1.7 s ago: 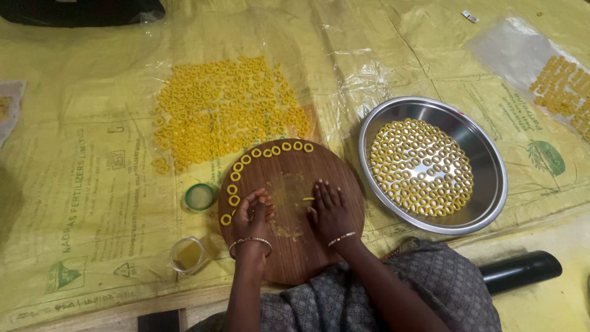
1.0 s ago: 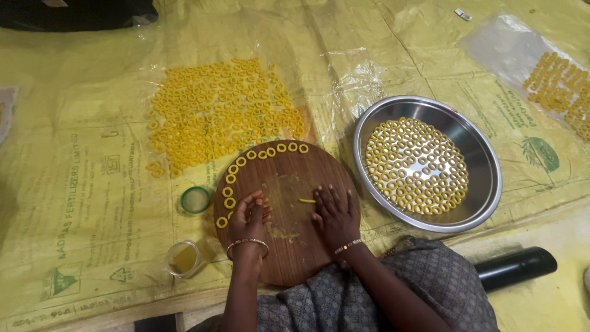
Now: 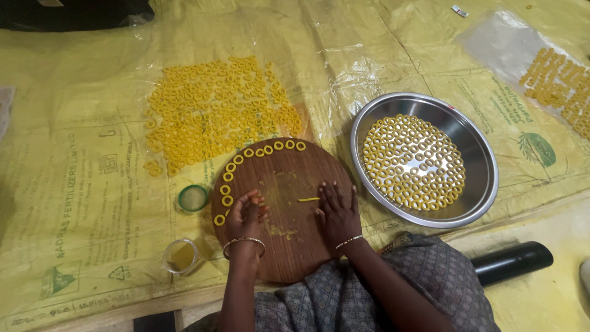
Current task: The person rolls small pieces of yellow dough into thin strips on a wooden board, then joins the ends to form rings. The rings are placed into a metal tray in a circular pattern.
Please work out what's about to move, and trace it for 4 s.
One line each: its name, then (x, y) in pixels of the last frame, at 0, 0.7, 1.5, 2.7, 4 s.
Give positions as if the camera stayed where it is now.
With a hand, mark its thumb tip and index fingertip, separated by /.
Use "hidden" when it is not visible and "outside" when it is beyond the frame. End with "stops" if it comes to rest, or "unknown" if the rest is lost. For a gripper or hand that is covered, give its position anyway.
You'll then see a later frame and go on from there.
yellow dough piece: (312, 199) (315, 201) (321, 197) (303, 208) (305, 207)
left hand: (255, 198)/(256, 192) (263, 201)/(261, 195) (311, 210)/(309, 200) (294, 199)/(294, 206) (300, 200)/(300, 200)
right hand: (318, 210)/(321, 187) (344, 207)/(336, 192) (329, 202)/(325, 190) (314, 210)/(308, 208) (315, 206)/(308, 203)

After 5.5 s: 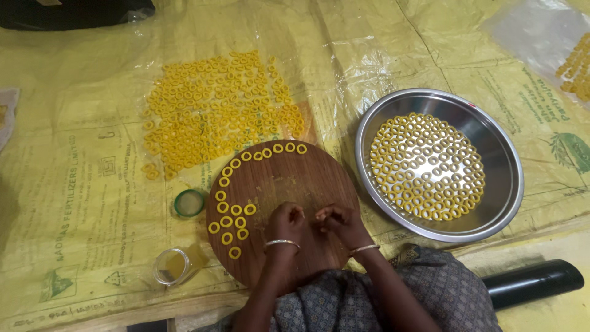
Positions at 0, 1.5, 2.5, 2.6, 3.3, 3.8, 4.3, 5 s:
yellow dough piece: hidden (308, 221) (308, 219) (307, 218) (311, 154) (302, 166) stops
left hand: (301, 213)/(299, 210) (306, 213)/(303, 207) (302, 214)/(302, 208) (302, 214)/(302, 209) (287, 202)/(287, 196) (257, 202)/(257, 194) (242, 204)/(244, 197) (245, 204)/(248, 197)
right hand: (323, 221)/(319, 216) (315, 218)/(312, 216) (318, 216)/(313, 214) (318, 216)/(313, 214) (319, 149)/(320, 148) (321, 226)/(315, 211) (317, 232)/(315, 212) (294, 238)/(299, 211)

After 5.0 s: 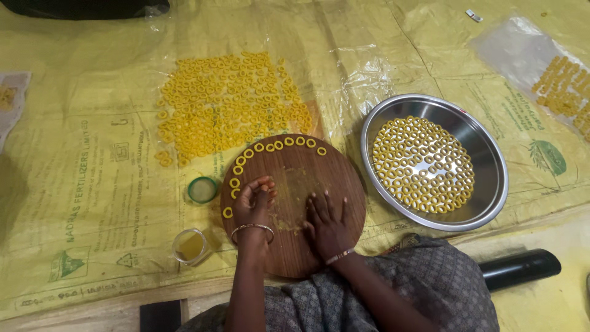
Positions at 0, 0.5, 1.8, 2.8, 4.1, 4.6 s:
yellow dough piece: hidden hidden (313, 208) (319, 208) (330, 212) (329, 213)
right hand: (304, 222)/(310, 197) (302, 216)/(306, 190) (314, 227)/(318, 202) (321, 225)/(326, 201) (341, 226)/(344, 204) (339, 227)/(344, 203)

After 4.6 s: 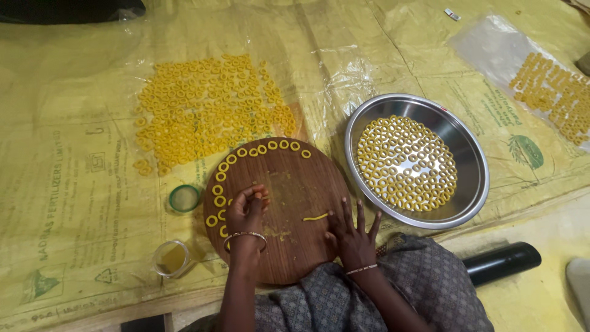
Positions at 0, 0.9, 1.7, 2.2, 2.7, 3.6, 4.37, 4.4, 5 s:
yellow dough piece: (316, 218) (312, 202) (309, 206) (313, 209) (313, 209) (288, 199) (297, 212) stops
left hand: (259, 193)/(260, 188) (259, 194)/(260, 188) (260, 196)/(261, 190) (260, 195)/(263, 189) (261, 196)/(263, 190) (276, 209)/(289, 210) (287, 202)/(288, 199) (288, 203)/(289, 199) (296, 206)/(297, 207)
right hand: (326, 232)/(331, 207) (319, 218)/(322, 196) (305, 222)/(310, 197) (300, 228)/(304, 204) (292, 236)/(296, 208) (304, 195)/(304, 194) (310, 204)/(305, 203) stops

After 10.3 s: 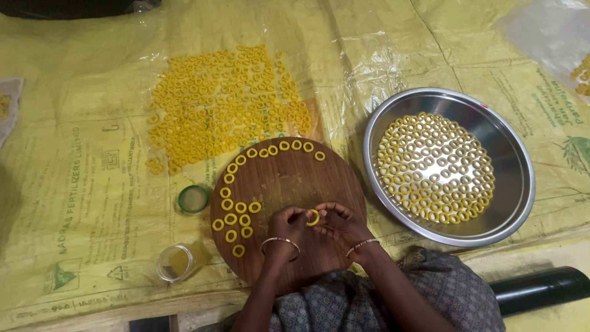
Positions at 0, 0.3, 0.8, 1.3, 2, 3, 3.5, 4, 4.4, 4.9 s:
left hand: (308, 213)/(308, 215) (306, 210)/(310, 215) (305, 208)/(311, 215) (311, 216)/(311, 211) (308, 210)/(304, 198) (303, 205)/(308, 202) (306, 209)/(310, 207) (309, 210)/(304, 198) (312, 216)/(306, 195) (311, 217)/(310, 205)

